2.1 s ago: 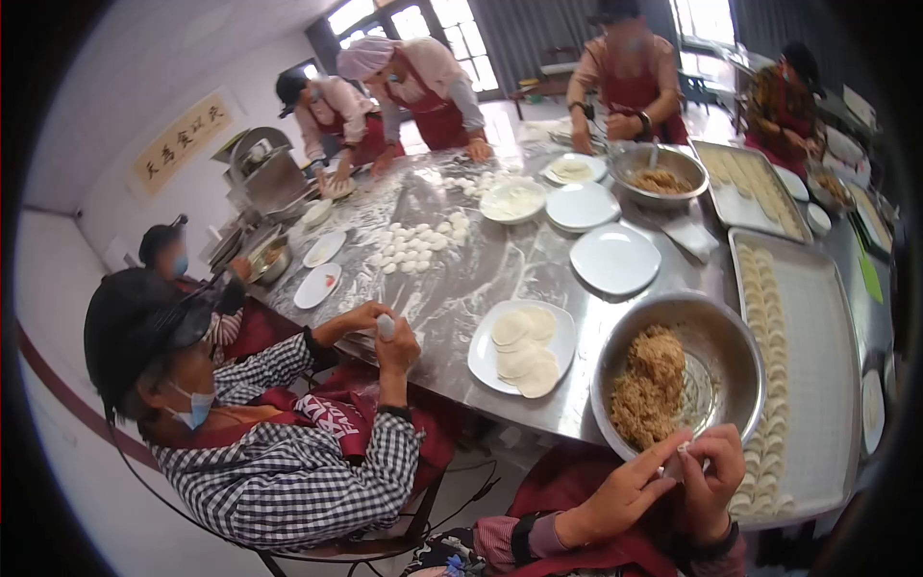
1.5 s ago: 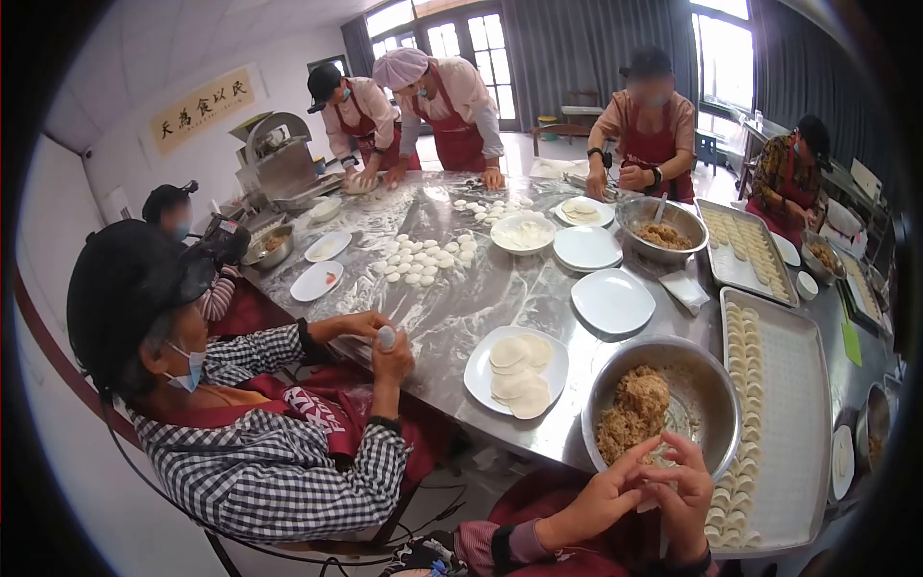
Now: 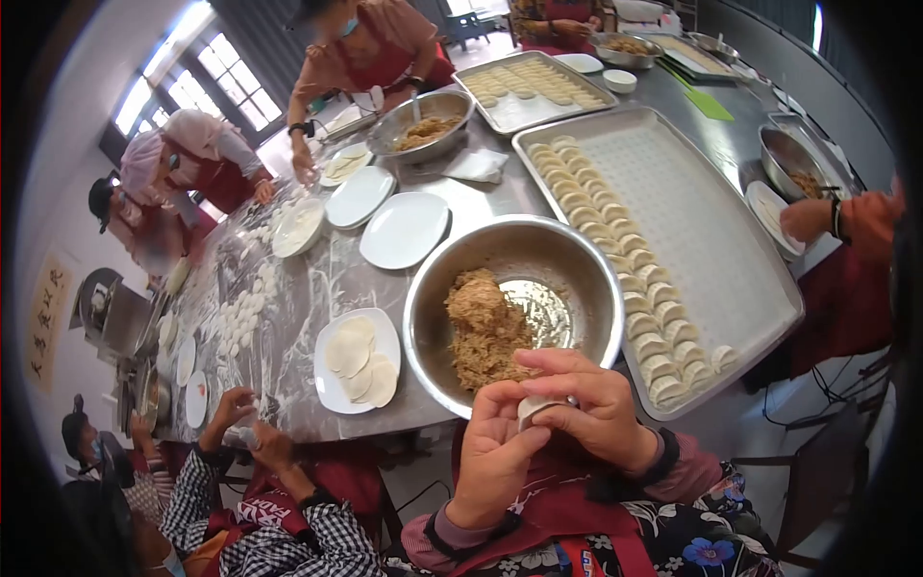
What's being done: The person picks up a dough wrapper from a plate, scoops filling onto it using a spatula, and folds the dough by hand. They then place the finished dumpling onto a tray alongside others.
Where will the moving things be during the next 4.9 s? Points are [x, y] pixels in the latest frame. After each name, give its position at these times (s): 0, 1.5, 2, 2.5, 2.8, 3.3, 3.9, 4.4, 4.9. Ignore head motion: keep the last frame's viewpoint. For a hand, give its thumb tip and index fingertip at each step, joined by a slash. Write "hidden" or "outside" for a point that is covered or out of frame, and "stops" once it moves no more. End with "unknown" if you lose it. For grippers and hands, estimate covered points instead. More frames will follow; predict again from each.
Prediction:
folded white dumpling: [538, 411] [538, 429] [531, 426] [525, 423] [541, 416] [541, 409] [657, 335] [721, 337] [715, 339]
left hand: [544, 435]/[522, 384] [495, 413]/[555, 380] [479, 401]/[549, 383] [467, 405]/[542, 380] [463, 410]/[545, 380] [456, 402]/[538, 370] [450, 387]/[520, 341] [394, 384]/[441, 346] [392, 389]/[433, 358]
right hand: [538, 411]/[527, 394] [545, 424]/[535, 413] [521, 433]/[518, 424] [532, 426]/[519, 413] [536, 420]/[521, 398] [535, 422]/[532, 376] [666, 340]/[666, 307] [725, 334]/[718, 326] [725, 334]/[721, 323]

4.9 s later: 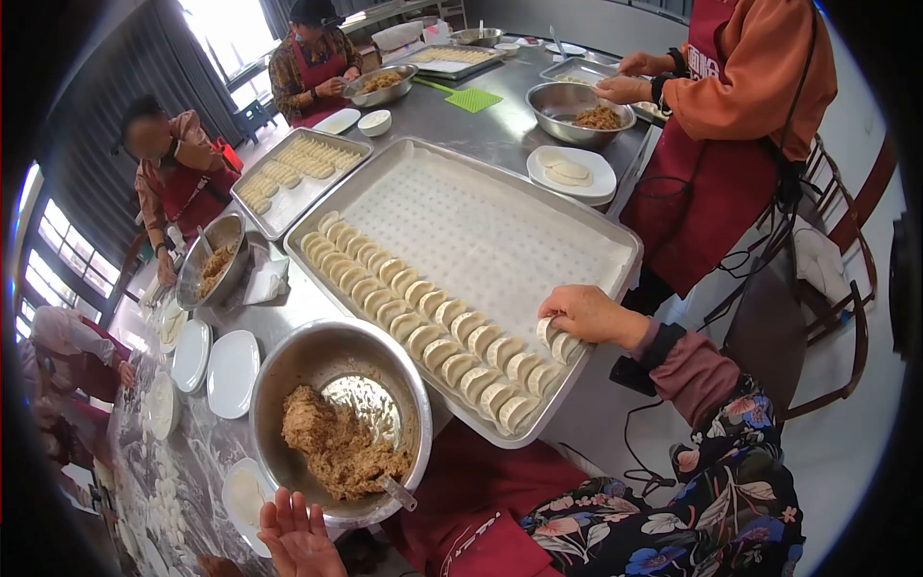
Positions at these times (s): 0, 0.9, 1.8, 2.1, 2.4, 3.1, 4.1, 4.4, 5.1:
left hand: [257, 538]/[269, 502] [237, 549]/[240, 519] [295, 530]/[264, 519] [302, 532]/[283, 519] [298, 527]/[277, 519] unknown
right hand: [554, 324]/[545, 316] [548, 327]/[540, 327] [433, 492]/[397, 483] [395, 524]/[379, 503] [379, 522]/[360, 512] [367, 524]/[334, 493] [385, 521]/[355, 513] [385, 519]/[357, 511] [384, 521]/[363, 514]

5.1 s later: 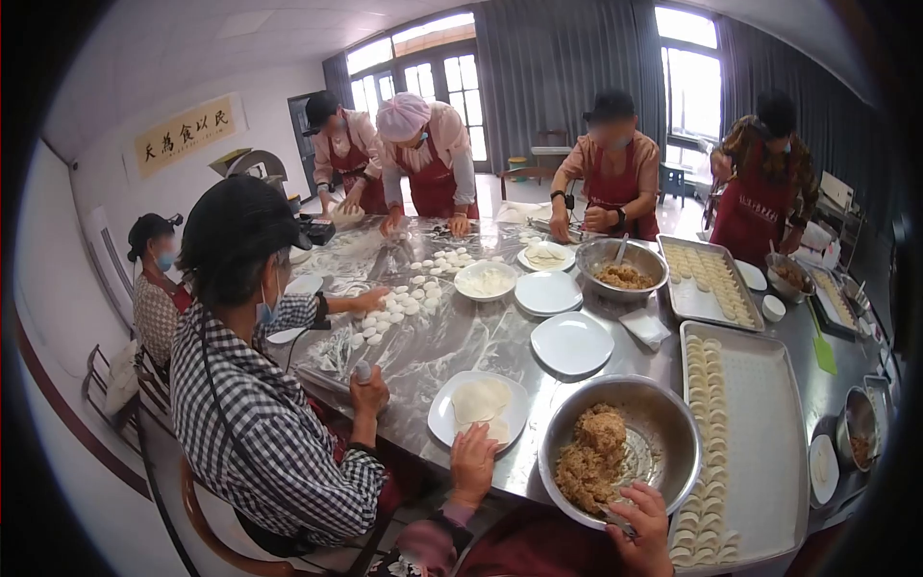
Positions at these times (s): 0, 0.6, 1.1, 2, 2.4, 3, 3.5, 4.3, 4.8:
round dough wrapper: [492, 431] [488, 425] [494, 432] [484, 398] [476, 425] [488, 438] [504, 448] [534, 465] [544, 469]
flat metal spatula: [620, 524] [611, 518] [636, 520] [642, 486] [644, 486] [637, 447] [635, 473] [632, 482] [638, 484]
left hand: [497, 447]/[494, 443] [469, 413]/[479, 405] [490, 435]/[487, 415] [439, 398]/[484, 389] [479, 423]/[479, 403] [486, 440]/[488, 427] unknown
right hand: [614, 524]/[615, 509] [612, 530]/[616, 512] [646, 511]/[648, 501] [661, 493]/[659, 489] [667, 492]/[666, 484] [656, 453]/[654, 447] [664, 470]/[657, 467] [657, 483]/[654, 478] [676, 477]/[667, 473]

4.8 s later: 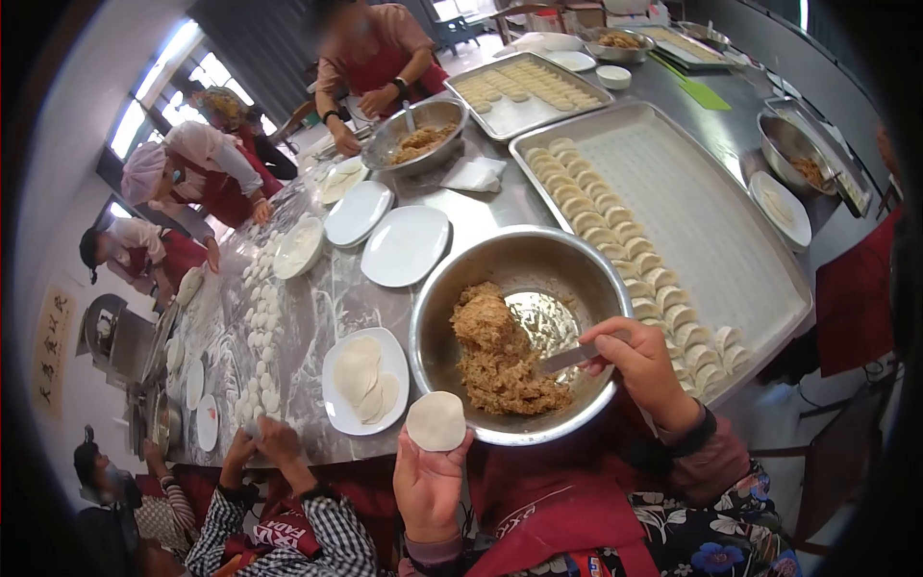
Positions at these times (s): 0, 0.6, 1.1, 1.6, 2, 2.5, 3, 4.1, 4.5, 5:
round dough wrapper: [436, 421] [442, 415] [448, 409] [468, 416] [485, 416] [402, 429] [495, 421] [530, 445] [516, 445] [523, 443]
flat metal spatula: [565, 359] [475, 426] [470, 445] [500, 420] [520, 403] [577, 377] [573, 426] [573, 444] [573, 444] hidden
right hand: [598, 340]/[583, 339] [565, 448]/[545, 438] [567, 465]/[546, 457] [597, 378]/[578, 375] [598, 356]/[580, 357] [623, 369]/[613, 364] [589, 441]/[580, 417] [564, 433]/[565, 418] [555, 448]/[555, 429] [546, 449]/[558, 434]

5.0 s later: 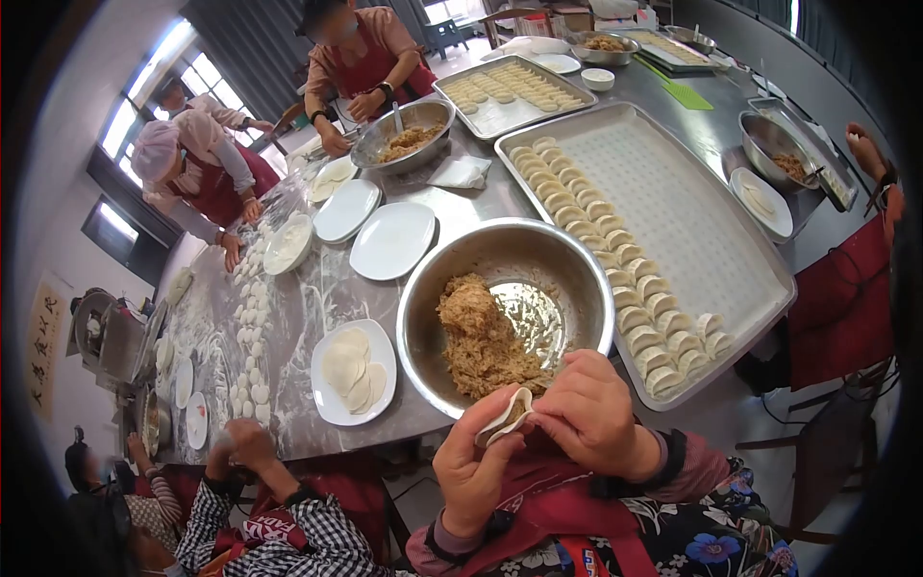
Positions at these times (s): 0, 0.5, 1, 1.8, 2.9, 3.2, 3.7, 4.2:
round dough wrapper: [508, 417] [509, 424] [504, 422] [506, 426] [503, 438] [488, 429] stops
left hand: [512, 434]/[501, 395] [517, 435]/[508, 400] [508, 430]/[500, 394] [510, 437]/[501, 398] [513, 449]/[507, 412] [499, 441]/[470, 391] [503, 441]/[495, 403] [490, 432]/[484, 395]
right hand: [530, 422]/[541, 406] [538, 424]/[541, 407] [536, 426]/[535, 413] [530, 429]/[533, 415] [512, 438]/[520, 428] [508, 431]/[506, 420] [503, 425]/[505, 414] [501, 428]/[502, 417]

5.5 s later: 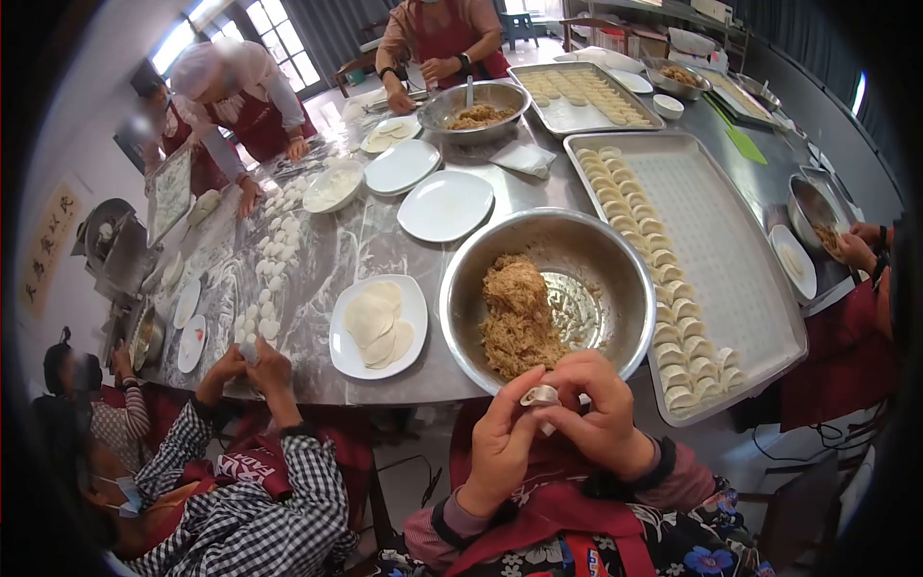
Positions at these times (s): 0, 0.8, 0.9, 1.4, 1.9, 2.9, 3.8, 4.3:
round dough wrapper: [542, 401] [542, 410] [540, 409] [554, 421] [566, 420] [573, 404] [580, 402] [564, 410]
left hand: [540, 410]/[536, 369] [538, 411]/[525, 365] [535, 410]/[522, 365] [548, 426]/[521, 365] [565, 428]/[542, 368] [567, 423]/[555, 372] [518, 403]/[569, 366] [514, 386]/[575, 369]
right hand: [544, 408]/[551, 387] [542, 402]/[543, 393] [543, 403]/[542, 392] [547, 424]/[528, 398] [559, 432]/[545, 402] [570, 404]/[561, 386] [590, 397]/[583, 374] [574, 406]/[564, 393]

